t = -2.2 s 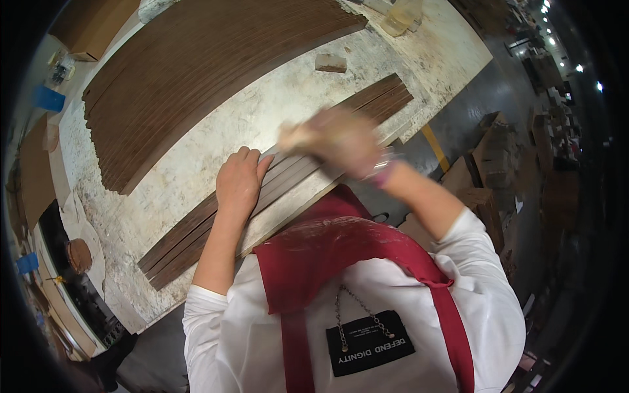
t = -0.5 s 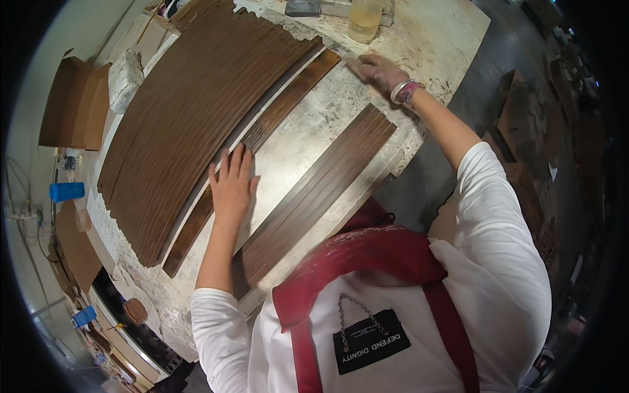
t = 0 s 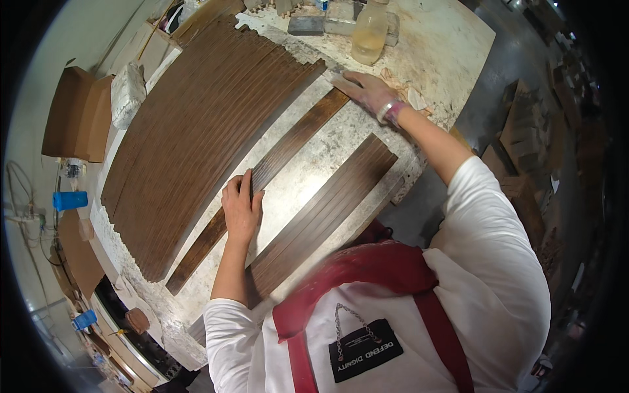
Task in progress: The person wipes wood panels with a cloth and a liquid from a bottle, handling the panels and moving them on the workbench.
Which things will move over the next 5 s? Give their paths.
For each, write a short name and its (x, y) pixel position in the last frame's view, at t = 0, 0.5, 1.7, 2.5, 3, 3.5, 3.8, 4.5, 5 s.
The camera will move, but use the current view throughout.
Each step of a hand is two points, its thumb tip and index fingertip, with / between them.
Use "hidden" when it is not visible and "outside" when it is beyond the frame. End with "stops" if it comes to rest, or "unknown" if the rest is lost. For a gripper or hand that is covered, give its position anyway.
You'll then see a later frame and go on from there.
sanding block: (336, 80) (280, 144) (189, 225) (340, 98) (207, 212) (155, 295) (158, 251) (358, 78) (353, 86)
long brown wood slat: (258, 177) (231, 212) (225, 234) (252, 207) (234, 235) (224, 254) (228, 267) hidden hidden
left hand: (260, 193)/(248, 171) (231, 232)/(214, 215) (224, 249)/(209, 235) (235, 249)/(223, 227) (237, 255)/(223, 234) (223, 247)/(213, 233) (228, 269)/(233, 257) (227, 230)/(210, 210) (228, 218)/(214, 199)
right hand: (340, 86)/(347, 77) (280, 144)/(279, 126) (198, 225)/(192, 204) (340, 100)/(348, 90) (208, 217)/(207, 193) (171, 297)/(169, 291) (158, 249)/(155, 239) (362, 70)/(360, 71) (346, 84)/(355, 77)

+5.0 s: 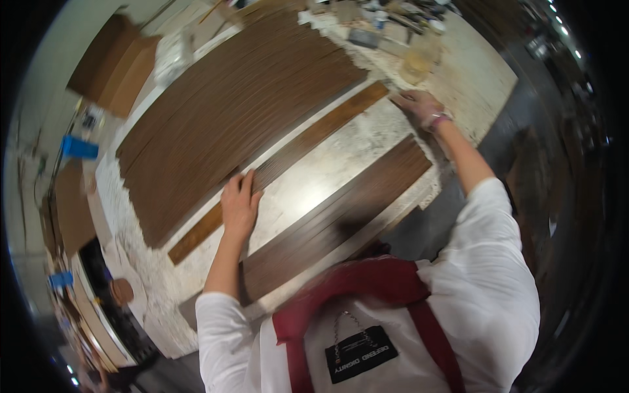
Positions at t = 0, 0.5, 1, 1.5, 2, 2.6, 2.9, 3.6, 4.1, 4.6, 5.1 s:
sanding block: (401, 99) (190, 225) (166, 254) (403, 86) (399, 107) (162, 281) (155, 257) (403, 89) (392, 100) (175, 238) (161, 248)
long brown wood slat: (273, 167) (259, 205) (248, 217) (262, 177) (270, 179) (255, 200) (244, 212) hidden hidden hidden hidden
long brown wood slat: hidden hidden hidden hidden hidden hidden hidden (258, 164) (269, 159) (255, 195) (243, 210)
left hand: (259, 194)/(250, 172) (265, 218)/(249, 194) (249, 208)/(246, 194) (252, 203)/(241, 182) (249, 210)/(240, 188) (264, 201)/(257, 186) (259, 205)/(253, 187) (267, 198)/(256, 169) (261, 179)/(259, 160) (256, 203)/(244, 187) (246, 196)/(240, 182)
right hand: (397, 96)/(402, 93) (194, 229)/(194, 213) (172, 250)/(165, 246) (401, 85)/(401, 79) (399, 107)/(402, 104) (167, 279)/(165, 270) (156, 254)/(155, 250) (404, 99)/(402, 87) (388, 94)/(395, 92) (178, 239)/(177, 228) (163, 239)/(157, 238)

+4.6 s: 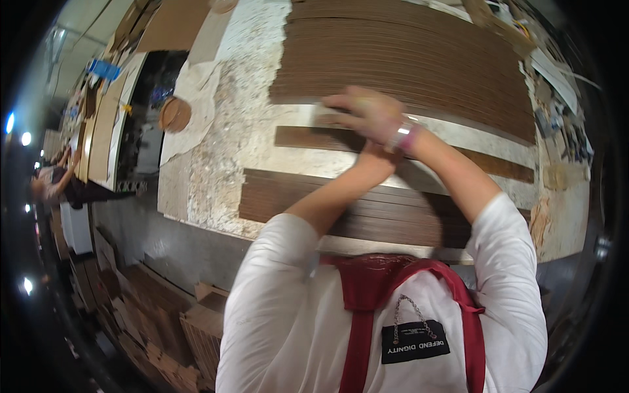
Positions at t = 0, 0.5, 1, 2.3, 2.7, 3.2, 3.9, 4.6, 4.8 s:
sanding block: (329, 115) (291, 109) (544, 179) (308, 92) (536, 162) (531, 162) (276, 130) (262, 143) (268, 103)
long brown wood slat: (413, 149) (400, 152) (432, 153) (404, 154) hidden hidden hidden hidden hidden
long brown wood slat: hidden hidden hidden hidden (443, 113) (439, 129) (414, 135) (402, 142) (399, 146)
left hand: (407, 156)/(409, 135) (418, 146)/(420, 131) (402, 160)/(412, 136) (416, 159)/(418, 146) (426, 146)/(436, 117) (419, 136)/(428, 117) (409, 145)/(414, 125) (412, 149)/(413, 135) (415, 150)/(418, 135)
right hand: (338, 119)/(337, 108) (306, 104)/(297, 97) (546, 175)/(546, 174) (329, 95)/(323, 85) (535, 166)/(536, 159) (531, 161)/(531, 160) (277, 131)/(276, 121) (270, 140)/(267, 132) (277, 112)/(277, 108)

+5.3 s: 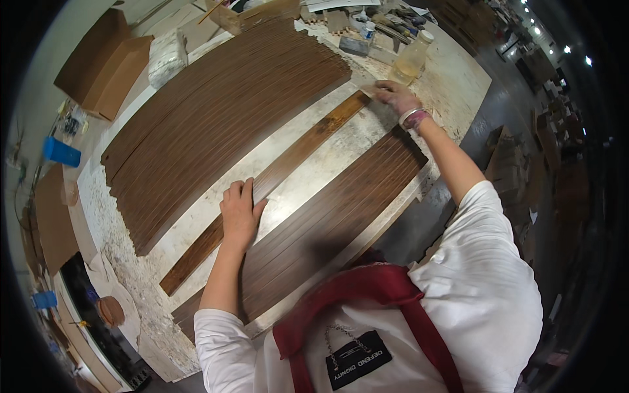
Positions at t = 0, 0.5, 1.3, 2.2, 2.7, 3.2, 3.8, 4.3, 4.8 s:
sanding block: (372, 92) (398, 106) (260, 149) (248, 144) (245, 150) (246, 148) hidden hidden (244, 143)
long brown wood slat: (263, 183) (240, 195) hidden hidden hidden hidden hidden hidden hidden
left hand: (263, 206)/(249, 183) (275, 187)/(260, 171) (287, 213)/(257, 201) (268, 214)/(245, 209) (265, 217)/(243, 215) stops
right hand: (366, 92)/(367, 86) (395, 92)/(391, 89) (264, 143)/(257, 144) (258, 138)/(248, 142) stops

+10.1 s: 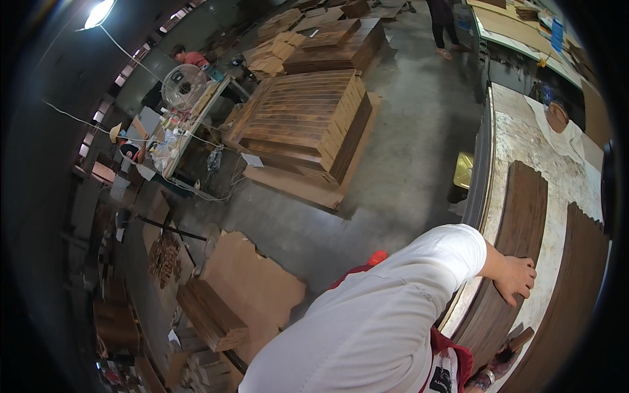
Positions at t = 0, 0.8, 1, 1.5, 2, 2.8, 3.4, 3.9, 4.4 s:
sanding block: (521, 339) (518, 330) (517, 339) outside outside (551, 194) (568, 189) (566, 224) outside
long brown wood slat: hidden hidden hidden (522, 336) (521, 336) (521, 307) (526, 301) (518, 314) (519, 325)
left hand: (511, 307)/(522, 297) (510, 289)/(532, 281) (535, 309)/(557, 309) (517, 321)/(528, 332) (520, 324)/(528, 334) (529, 296)/(536, 296) (534, 299)/(541, 300) (527, 300)/(533, 304) (516, 313)/(529, 320)
right hand: (515, 347)/(519, 339) (522, 332)/(518, 333) (518, 339)/(518, 343) outside outside (553, 200)/(555, 198) (568, 196)/(568, 194) (564, 230)/(568, 229) outside

